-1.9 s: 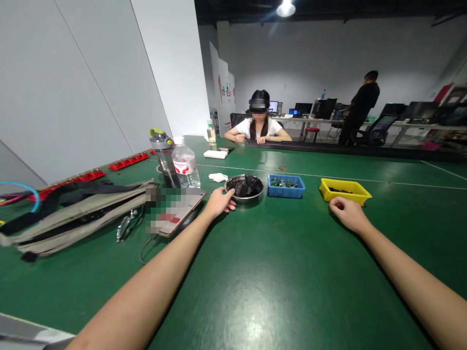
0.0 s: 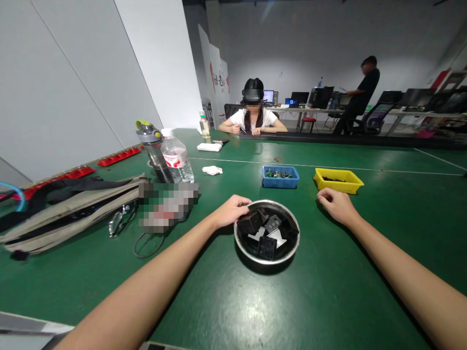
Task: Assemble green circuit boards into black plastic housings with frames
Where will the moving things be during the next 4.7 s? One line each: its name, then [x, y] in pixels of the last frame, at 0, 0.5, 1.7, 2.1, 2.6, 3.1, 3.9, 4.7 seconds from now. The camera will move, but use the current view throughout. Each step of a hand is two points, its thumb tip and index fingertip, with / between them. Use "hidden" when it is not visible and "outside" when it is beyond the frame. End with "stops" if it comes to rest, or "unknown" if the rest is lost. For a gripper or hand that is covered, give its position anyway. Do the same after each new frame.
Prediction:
metal bowl of black housings: [267, 233] [271, 242] [272, 244] [272, 243] [270, 243] [269, 241] [232, 179] [236, 177]
black plastic housing: [287, 229] [287, 229] [292, 240] [291, 238] [298, 228] [299, 224] [298, 212] [266, 204]
left hand: [249, 214]/[255, 216] [259, 216]/[254, 225] [257, 218]/[253, 224] [257, 218]/[253, 224] [256, 217]/[254, 224] [254, 215]/[253, 222] [230, 186]/[222, 183] [265, 214]/[265, 203]
right hand: [319, 197]/[316, 200] [297, 244]/[290, 229] [295, 247]/[290, 234] [297, 245]/[290, 232] [301, 237]/[295, 224] [300, 233]/[298, 224] [298, 218]/[297, 215] [269, 213]/[264, 198]

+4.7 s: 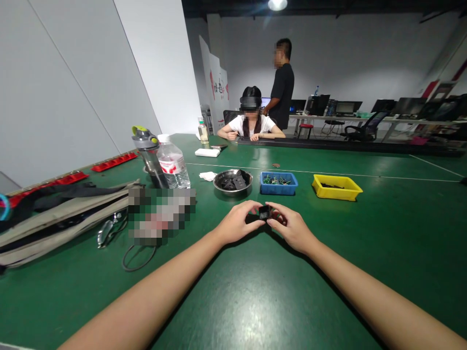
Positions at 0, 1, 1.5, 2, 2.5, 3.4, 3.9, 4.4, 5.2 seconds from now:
right hand: [268, 221]/[263, 205] [268, 223]/[266, 212] [268, 224]/[267, 213] [268, 224]/[267, 213] [268, 225]/[267, 214] [267, 226]/[268, 218] [267, 227]/[265, 215] [269, 225]/[267, 215] [269, 227]/[268, 228]

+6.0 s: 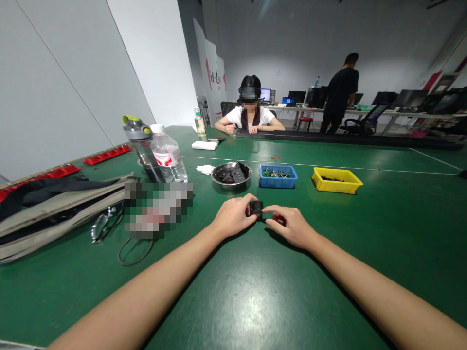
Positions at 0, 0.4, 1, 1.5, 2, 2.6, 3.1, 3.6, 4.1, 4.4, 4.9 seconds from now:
right hand: [266, 220]/[260, 215] [267, 221]/[259, 215] [268, 220]/[258, 215] [268, 220]/[260, 217] [269, 219]/[262, 219] [270, 219]/[261, 218] [270, 219]/[262, 219] [270, 219]/[262, 218] [270, 220]/[262, 221] [269, 221]/[264, 225] [295, 196]/[295, 177]

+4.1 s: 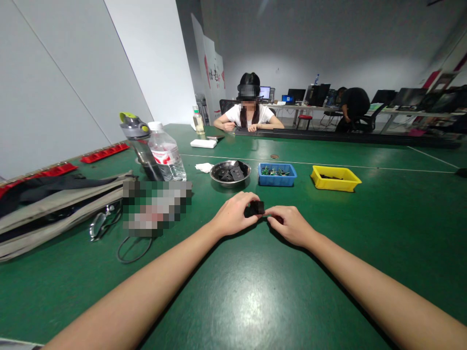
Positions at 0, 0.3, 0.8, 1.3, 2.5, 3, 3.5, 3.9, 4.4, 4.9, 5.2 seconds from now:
blue tray of circuit boards: [277, 174] [277, 174] [277, 174] [284, 180] [285, 202] [283, 205] [278, 209] [279, 208] [280, 205] [282, 204] [284, 203]
left hand: [259, 215]/[259, 206] [255, 215]/[256, 205] [256, 216]/[252, 210] [255, 216]/[251, 209] [270, 223]/[280, 214] [273, 222]/[283, 219] [281, 224]/[282, 223] [280, 220]/[280, 221] [277, 220]/[283, 221] [272, 211]/[276, 211] [266, 204]/[268, 206]
right hand: [269, 218]/[260, 219] [268, 218]/[263, 222] [294, 194]/[294, 175] [289, 193]/[293, 192] [305, 219]/[304, 223] [303, 222]/[301, 225] [299, 226]/[298, 230] [299, 225]/[298, 228] [300, 225]/[299, 225] [299, 222]/[299, 221] [301, 219]/[303, 220]

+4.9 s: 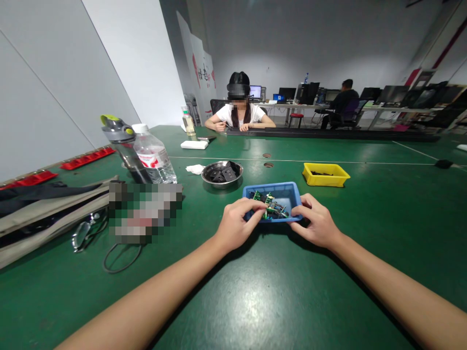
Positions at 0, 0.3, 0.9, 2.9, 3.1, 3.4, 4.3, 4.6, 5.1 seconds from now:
blue tray of circuit boards: [272, 202] [275, 201] [282, 185] [273, 176] stops
green circuit board: [271, 210] [264, 207] [253, 205] [260, 210] [260, 209] [262, 212] stops
left hand: [263, 210]/[267, 210] [258, 203]/[260, 205] [250, 198]/[251, 200] [255, 205]/[253, 209] [255, 206]/[254, 209] [256, 207]/[255, 210] [248, 214]/[247, 205] stops
right hand: [291, 219]/[291, 219] [292, 216]/[295, 218] [291, 193]/[294, 195] unknown

